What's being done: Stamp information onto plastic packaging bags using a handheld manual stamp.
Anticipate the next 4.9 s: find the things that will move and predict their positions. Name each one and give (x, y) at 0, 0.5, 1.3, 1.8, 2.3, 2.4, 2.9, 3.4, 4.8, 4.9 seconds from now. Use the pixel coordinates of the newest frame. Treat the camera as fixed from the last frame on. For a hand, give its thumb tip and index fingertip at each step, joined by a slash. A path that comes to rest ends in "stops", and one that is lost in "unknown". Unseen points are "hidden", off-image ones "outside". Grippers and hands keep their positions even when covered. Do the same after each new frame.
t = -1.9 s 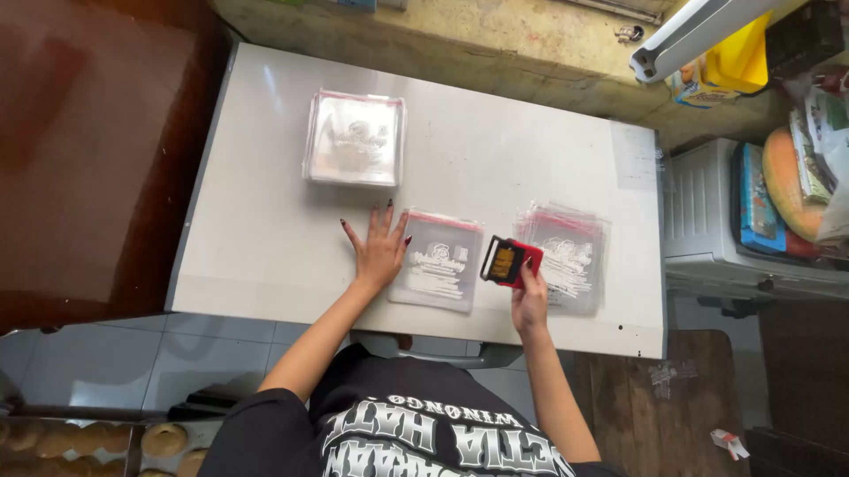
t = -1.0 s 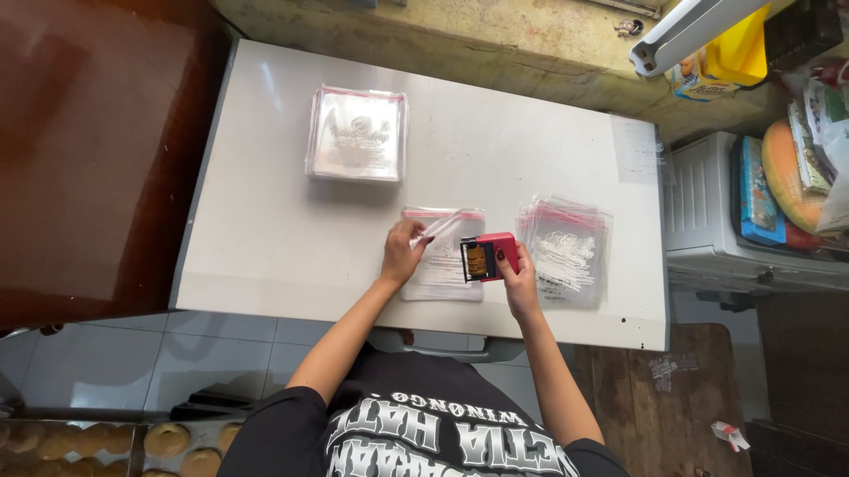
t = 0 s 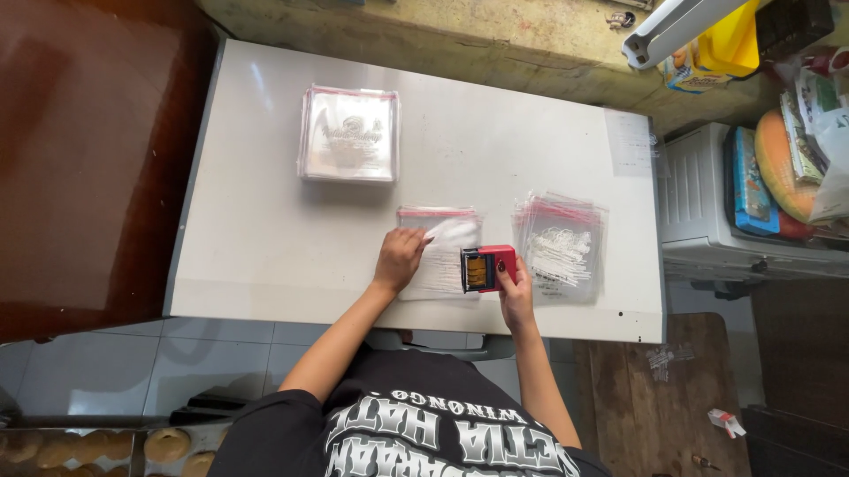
red and black hand stamp: (488, 268) (484, 261) (428, 267) (429, 267) (480, 240) (483, 244) (579, 235) (583, 251) (433, 266) (432, 266)
clear printed bag with red strip: (439, 253) (440, 249) (438, 247) (439, 247) (439, 242) (441, 241) (555, 241) stops
left hand: (430, 241)/(428, 230) (427, 225)/(429, 220) (421, 217)/(424, 211) (423, 216)/(425, 210) (416, 213)/(419, 207) (418, 211)/(422, 206) (414, 216)/(413, 205) (412, 225)/(412, 209) (406, 219)/(403, 214) (407, 221)/(403, 215)
right hand: (500, 264)/(500, 256) (487, 268)/(495, 239) (437, 276)/(424, 254) (433, 272)/(424, 255) (486, 242)/(489, 221) (489, 242)/(489, 227) (594, 222)/(591, 221) (593, 238)/(599, 236) (437, 276)/(431, 255) (436, 278)/(429, 255)

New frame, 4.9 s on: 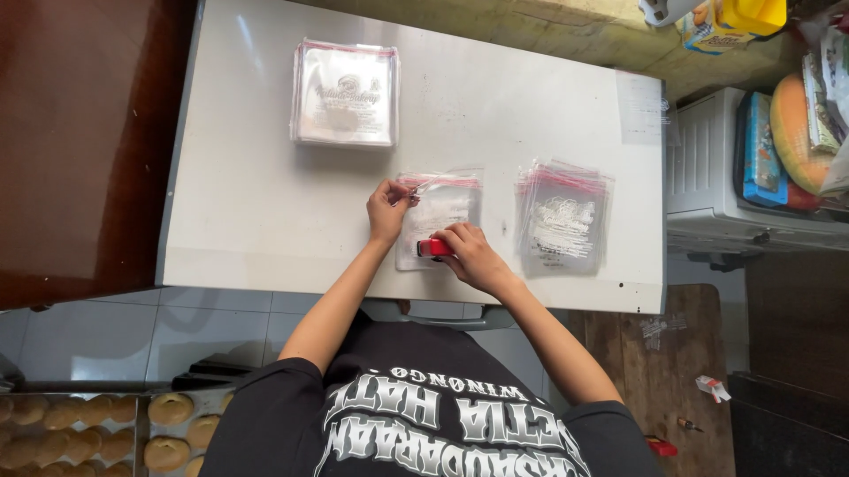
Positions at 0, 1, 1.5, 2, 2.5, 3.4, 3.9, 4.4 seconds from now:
red and black hand stamp: (436, 246) (473, 223) (587, 218) (590, 221) (526, 220) (432, 253) (473, 229) (496, 219)
clear printed bag with red strip: (439, 220) (443, 221) (561, 225) stops
clear printed bag with red strip: hidden hidden (441, 226) (440, 228) (444, 225) (442, 223) (442, 223) (459, 220)
left hand: (410, 198)/(406, 192) (411, 199)/(404, 193) (414, 193)/(408, 183) (424, 201)/(424, 192) (422, 192)/(421, 185) (416, 192)/(415, 185) (416, 191)/(417, 184) (434, 183)/(427, 172)
right hand: (440, 258)/(434, 235) (481, 220)/(483, 207) (597, 203)/(594, 204) (597, 211)/(605, 213) (532, 228)/(533, 207) (437, 263)/(426, 240) (486, 236)/(484, 211) (503, 217)/(506, 196)

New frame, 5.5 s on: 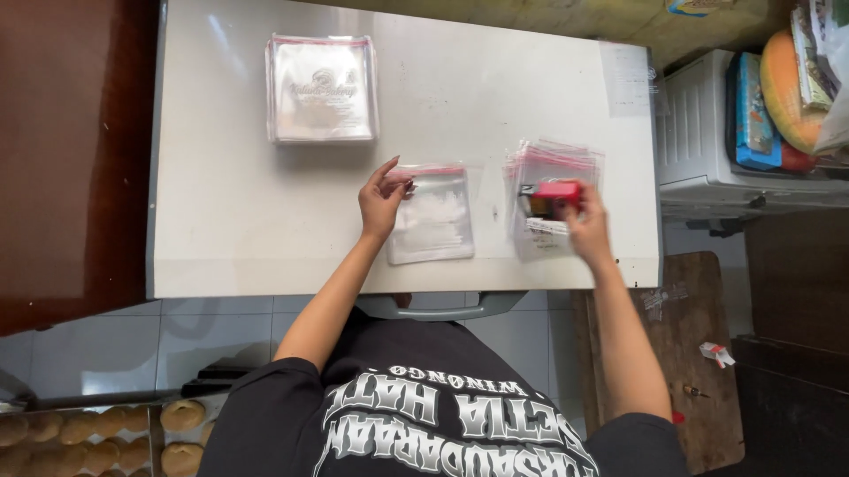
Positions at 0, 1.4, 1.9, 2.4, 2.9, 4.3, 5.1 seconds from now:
red and black hand stamp: (550, 199) (422, 241) (423, 240) (475, 213) (540, 193) (438, 237) (419, 250)
clear printed bag with red strip: (432, 212) (428, 207) (430, 208) (429, 209) (523, 194) (556, 204) (556, 204)
left hand: (410, 187)/(396, 157) (407, 181)/(395, 164) (408, 184)/(397, 167) (414, 180)/(402, 159) (403, 177)/(398, 164) (405, 188)/(402, 176) (408, 188)/(403, 180)
right hand: (560, 207)/(562, 182) (427, 250)/(419, 228) (433, 242)/(424, 231) (483, 204)/(480, 194) (547, 185)/(548, 174) (444, 245)/(436, 222) (425, 256)/(418, 239)

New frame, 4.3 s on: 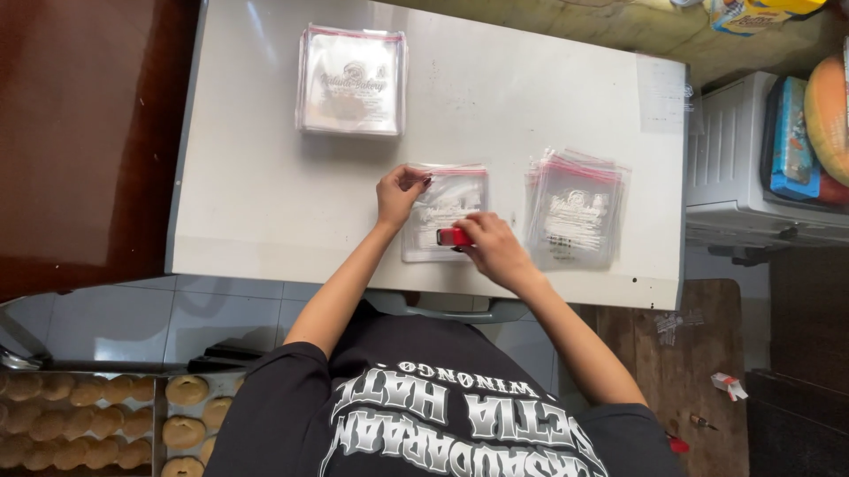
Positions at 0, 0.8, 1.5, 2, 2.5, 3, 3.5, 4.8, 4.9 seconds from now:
red and black hand stamp: (456, 237) (436, 248) (488, 227) (609, 212) (555, 210) (441, 249) (454, 247) (439, 254) (439, 253)
clear printed bag with red strip: (446, 213) (447, 215) (457, 215) (585, 212) stops
left hand: (426, 185)/(425, 174) (430, 186)/(426, 177) (431, 184)/(427, 177) (393, 179)/(408, 173) (425, 190)/(424, 179) stops
right hand: (462, 246)/(457, 221) (441, 255)/(436, 237) (496, 228)/(494, 205) (617, 198)/(622, 193) (559, 217)/(568, 200) (445, 261)/(440, 235) (458, 257)/(456, 232) (445, 262)/(437, 241) (443, 260)/(438, 241)

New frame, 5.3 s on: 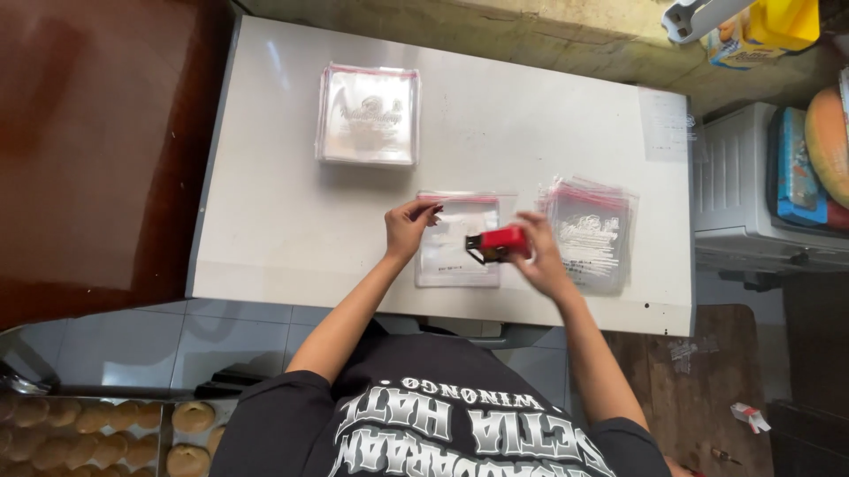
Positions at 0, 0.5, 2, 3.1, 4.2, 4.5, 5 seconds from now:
red and black hand stamp: (497, 245) (544, 243) (457, 266) (480, 251) (622, 242) (621, 245) (520, 245)
clear printed bag with red strip: (462, 240) (515, 231) (588, 241) (588, 241) hidden hidden hidden
clear printed bag with red strip: hidden (458, 242) (456, 240) (458, 241) (590, 239) stops
left hand: (438, 209)/(441, 203) (440, 192)/(434, 180) (435, 208)/(431, 207) (430, 209)/(432, 204) (419, 202)/(417, 194) (430, 206)/(424, 197) (440, 206)/(435, 205)
right hand: (506, 251)/(507, 227) (550, 238)/(549, 224) (463, 279)/(459, 254) (489, 262)/(492, 239) (634, 226)/(637, 231) (626, 231)/(640, 235) (527, 257)/(529, 232)

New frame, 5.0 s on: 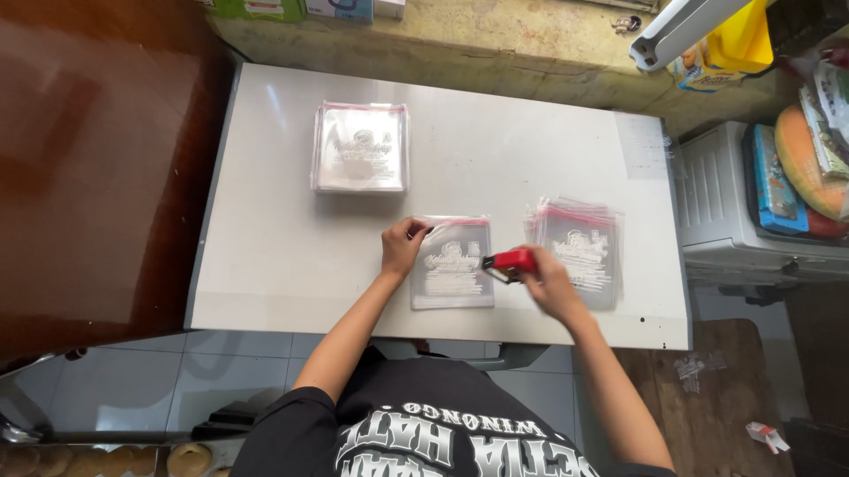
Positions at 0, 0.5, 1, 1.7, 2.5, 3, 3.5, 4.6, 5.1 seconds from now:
red and black hand stamp: (511, 264) (464, 274) (452, 278) (436, 286) (492, 262) (519, 253) (607, 247) (437, 288) (471, 266)
clear printed bag with red strip: (451, 262) (450, 260) (448, 257) (447, 257) (458, 257) (483, 256) (571, 253) stops
left hand: (431, 230)/(426, 229) (429, 230)/(424, 228) (420, 220)/(417, 220) (416, 221)/(419, 216) (428, 220)/(427, 216) (440, 219)/(437, 209) (420, 234)/(417, 224) (420, 229)/(417, 215) (422, 229)/(417, 216)
right hand: (518, 275)/(518, 250) (469, 283)/(466, 260) (460, 288)/(454, 265) (442, 294)/(434, 271) (498, 255)/(492, 239) (524, 243)/(523, 233) (612, 234)/(618, 233) (441, 295)/(437, 275) (482, 275)/(481, 252)

